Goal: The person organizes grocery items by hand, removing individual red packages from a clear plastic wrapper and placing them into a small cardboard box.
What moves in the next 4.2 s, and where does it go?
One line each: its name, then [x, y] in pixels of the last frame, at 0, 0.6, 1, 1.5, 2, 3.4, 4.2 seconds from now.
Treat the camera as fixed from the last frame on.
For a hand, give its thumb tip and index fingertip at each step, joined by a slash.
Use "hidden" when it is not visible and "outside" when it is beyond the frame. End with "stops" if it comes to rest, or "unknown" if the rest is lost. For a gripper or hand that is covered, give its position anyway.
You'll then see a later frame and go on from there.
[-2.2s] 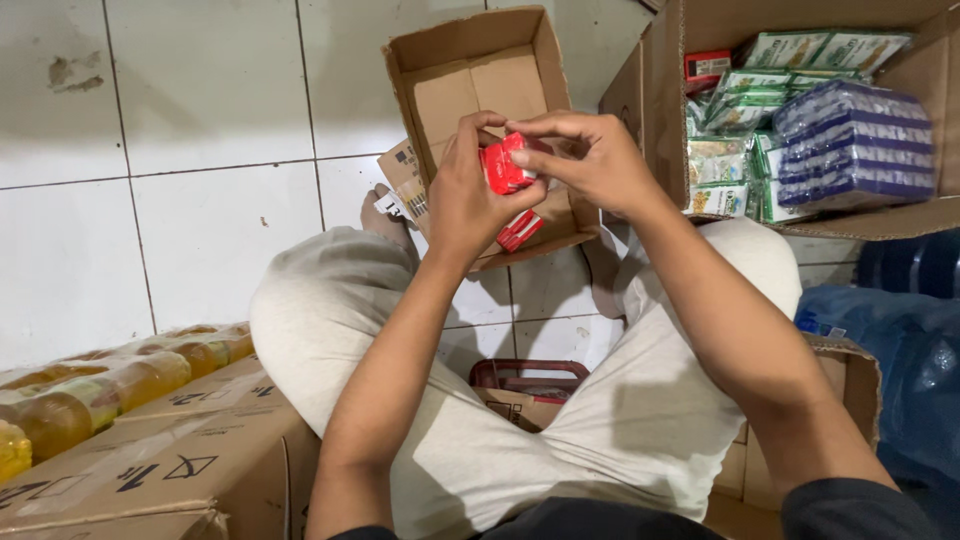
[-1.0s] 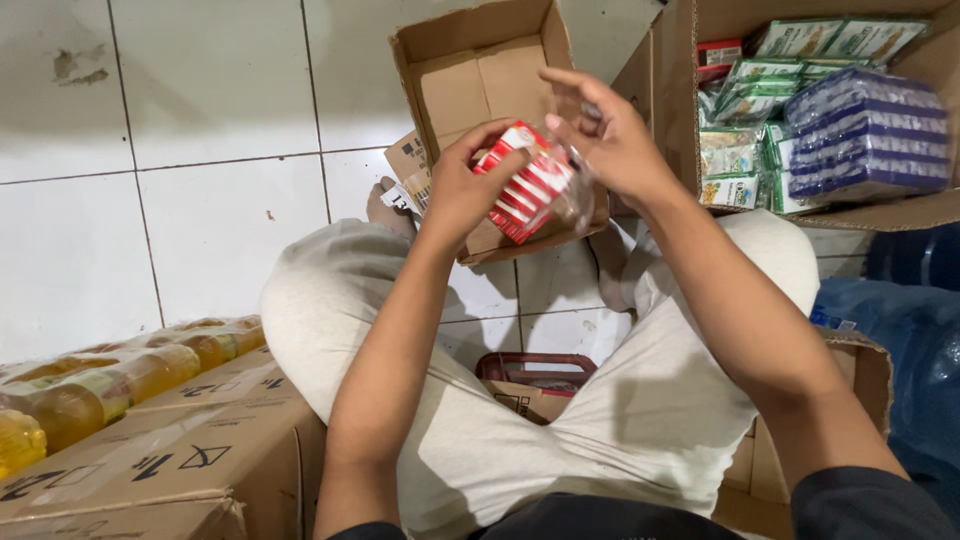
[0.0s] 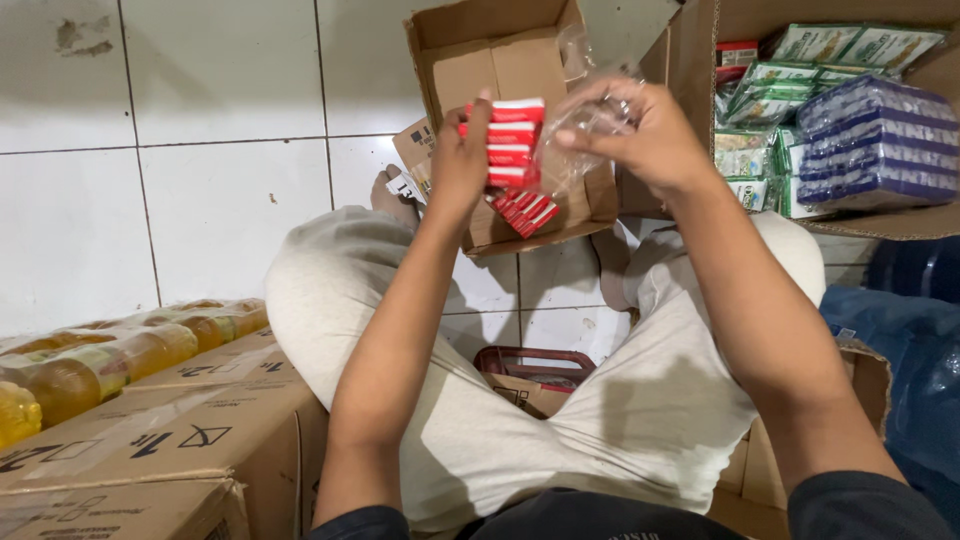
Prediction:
bundle of small red packages: [510, 144] [538, 191] [539, 184] [548, 176] stops
clear plastic wrapper: [585, 120] [656, 98] [694, 111] [837, 143] [741, 167] stops
bundle of small red packages: hidden hidden hidden hidden hidden [720, 65] [551, 106]
clear plastic wrapper: hidden hidden hidden hidden hidden [720, 65] [551, 106]
left hand: [483, 98]/[490, 114] [543, 160]/[518, 153] [548, 160]/[523, 142] [636, 159]/[663, 96] [687, 187]/[679, 139] [663, 194]/[667, 145] [535, 95]/[514, 62]
right hand: [568, 142]/[567, 111] [657, 86]/[664, 79] [714, 85]/[718, 78] [810, 117]/[858, 99] [725, 107]/[737, 89] [719, 71]/[734, 65] [617, 70]/[587, 48]

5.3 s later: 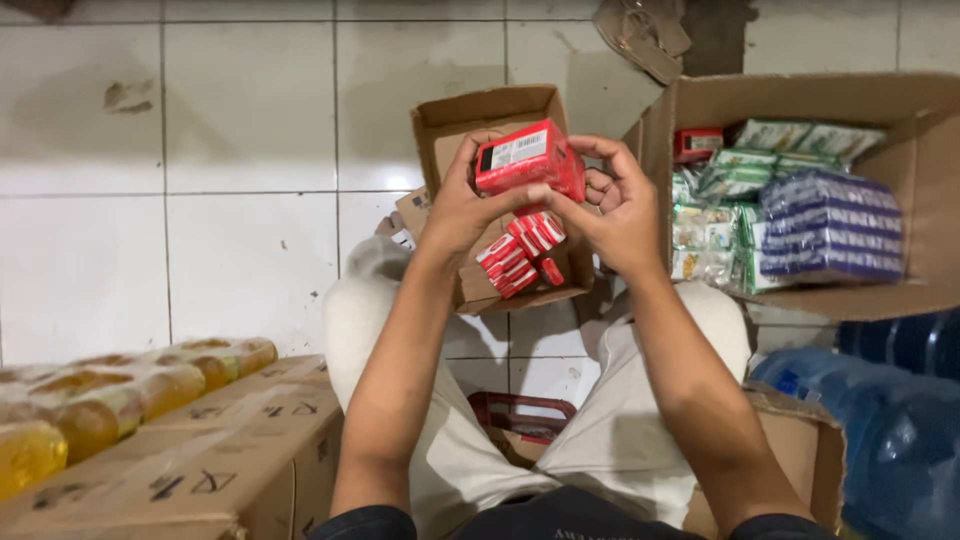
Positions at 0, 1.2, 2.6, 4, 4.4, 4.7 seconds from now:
bundle of small red packages: [528, 162] [540, 176] [540, 180] [535, 169] [540, 177] [541, 178]
clear plastic wrapper: [528, 162] [540, 176] [546, 181] [553, 165] [555, 175] [555, 176]
left hand: [537, 185]/[511, 138] [540, 185]/[538, 147] [569, 232]/[548, 138] [557, 207]/[524, 132] [566, 204]/[532, 139] [564, 207]/[529, 141]
right hand: [545, 198]/[569, 139] [571, 195]/[577, 156] [576, 213]/[570, 184] [575, 161]/[572, 156] [573, 144]/[570, 154] [571, 149]/[573, 143]

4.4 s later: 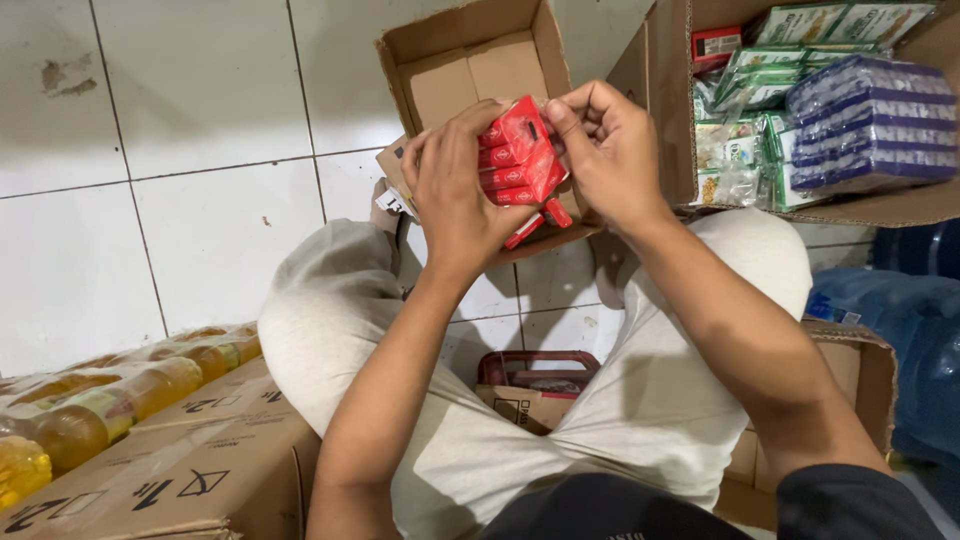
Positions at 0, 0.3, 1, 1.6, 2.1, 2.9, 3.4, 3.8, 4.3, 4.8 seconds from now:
bundle of small red packages: [516, 152] [517, 153] [508, 141] [502, 136] [506, 137] [520, 152] [522, 156] [536, 169] [490, 147] [495, 150]
clear plastic wrapper: [533, 147] [533, 148] [518, 141] [518, 140] [520, 142] [526, 151] [531, 150] [551, 155] [504, 139] [510, 139]
left hand: [548, 181]/[500, 110] [546, 185]/[496, 112] [525, 180]/[496, 106] [521, 185]/[502, 102] [521, 182]/[500, 98] [542, 188]/[509, 131] [545, 198]/[503, 120] [554, 215]/[521, 113] [528, 188]/[455, 84] [530, 200]/[466, 79]
right hand: [552, 107]/[550, 118] [550, 113]/[552, 106] [528, 162]/[535, 143] [546, 155]/[552, 147] [530, 177]/[538, 167] [553, 148]/[552, 98] [555, 136]/[553, 114] [568, 103]/[569, 101] [530, 157]/[519, 127] [537, 149]/[536, 134]

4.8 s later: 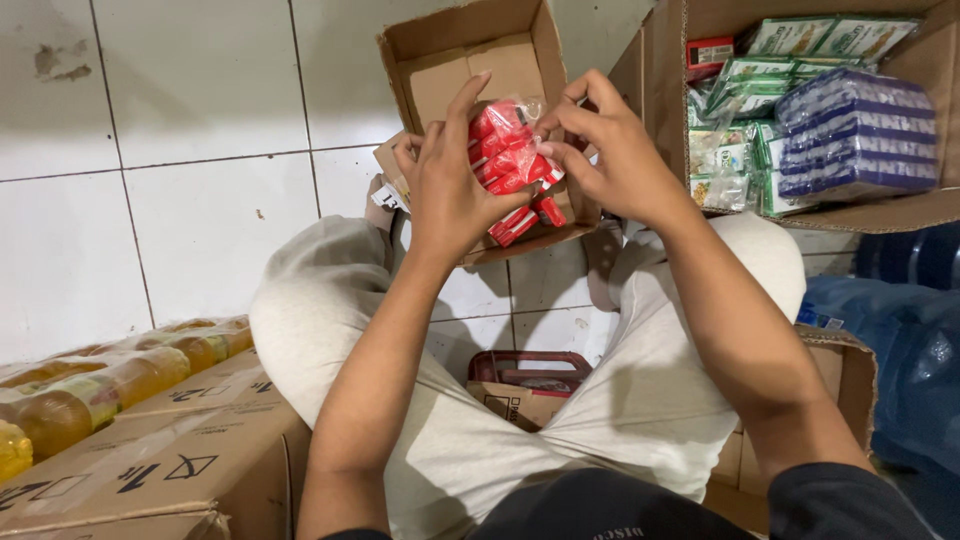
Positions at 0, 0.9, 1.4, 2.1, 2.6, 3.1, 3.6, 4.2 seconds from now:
bundle of small red packages: [504, 148] [522, 156] [545, 151] [550, 155] [580, 166] [590, 170] [571, 172] [558, 177]
clear plastic wrapper: [519, 138] [538, 163] [570, 152] [571, 132] [646, 97] [655, 86] [629, 128] [586, 149]
left hand: [536, 199]/[479, 77] [542, 211]/[519, 95] [566, 204]/[511, 89] [578, 198]/[542, 112] [591, 216]/[575, 122] [614, 218]/[580, 120] [604, 214]/[563, 114] [588, 208]/[546, 128]
right hand: [545, 149]/[545, 134] [556, 174]/[525, 118] [570, 149]/[575, 128] [585, 134]/[579, 127] [631, 126]/[624, 134] [634, 124]/[628, 131] [588, 144]/[594, 149] [571, 148]/[577, 158]

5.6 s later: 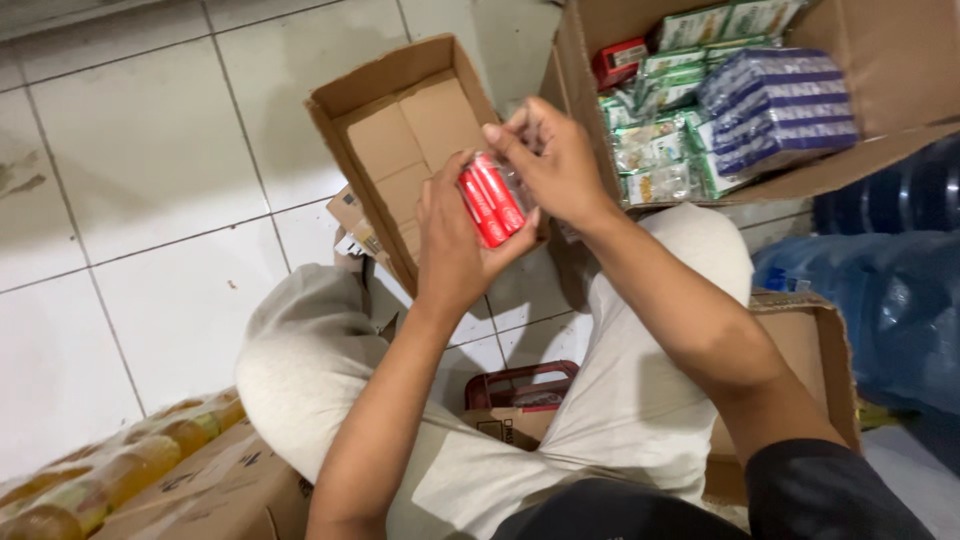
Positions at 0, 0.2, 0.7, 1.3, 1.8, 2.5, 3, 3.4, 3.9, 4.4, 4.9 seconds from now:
bundle of small red packages: [490, 199] [499, 205] [480, 198] [436, 193] [418, 188] [415, 193] [426, 186] [425, 184] [425, 189] [450, 199] [444, 223]
clear plastic wrapper: [518, 158] [523, 155] [499, 136] [489, 164] [469, 161] [455, 187] [461, 215] [466, 231] [483, 238] [565, 94] [734, 83]
left hand: [537, 222]/[465, 155] [542, 228]/[469, 153] [522, 219]/[457, 153] [392, 182]/[414, 153] [349, 177]/[401, 158] [352, 186]/[406, 164] [360, 182]/[418, 161] [358, 183]/[418, 164] [358, 182]/[419, 164] [461, 179]/[427, 174] [496, 236]/[446, 188]
right hand: [490, 132]/[507, 143] [498, 127]/[513, 138] [496, 145]/[498, 151] [500, 128]/[500, 134] [496, 126]/[497, 122] [473, 233]/[441, 157] [485, 207]/[474, 187] [479, 227]/[453, 203] [509, 231]/[470, 213] [582, 85]/[570, 71] [702, 97]/[719, 57]

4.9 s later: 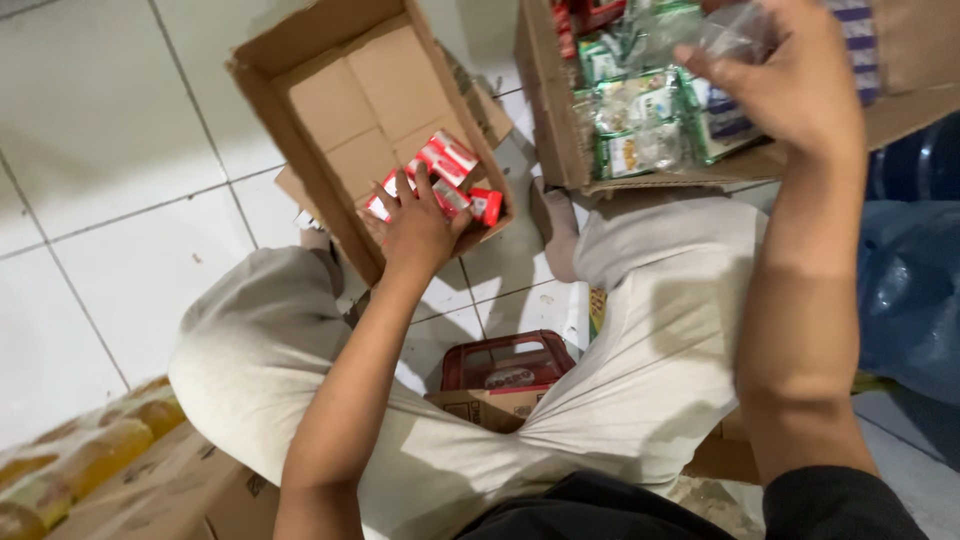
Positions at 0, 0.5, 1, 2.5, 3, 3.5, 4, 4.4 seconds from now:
clear plastic wrapper: [717, 42] [591, 91] [572, 103] [572, 103] [572, 103] [572, 103] [572, 103] hidden
wrapped bundle of red packages: [562, 27] [562, 27] [562, 27] [562, 27] [562, 27] [537, 21] outside [476, 176]
left hand: [471, 214]/[416, 163] [573, 160]/[565, 130] [559, 156]/[552, 134] [562, 169]/[558, 135] [561, 167]/[557, 132] [559, 165]/[556, 129] [532, 158]/[535, 100] [368, 104]/[345, 64]
right hand: [684, 58]/[704, 10] [587, 146]/[564, 95] [575, 152]/[560, 123] [571, 70]/[573, 18] [553, 70]/[529, 28] [553, 77]/[528, 31] [593, 76]/outside [493, 211]/[509, 124]

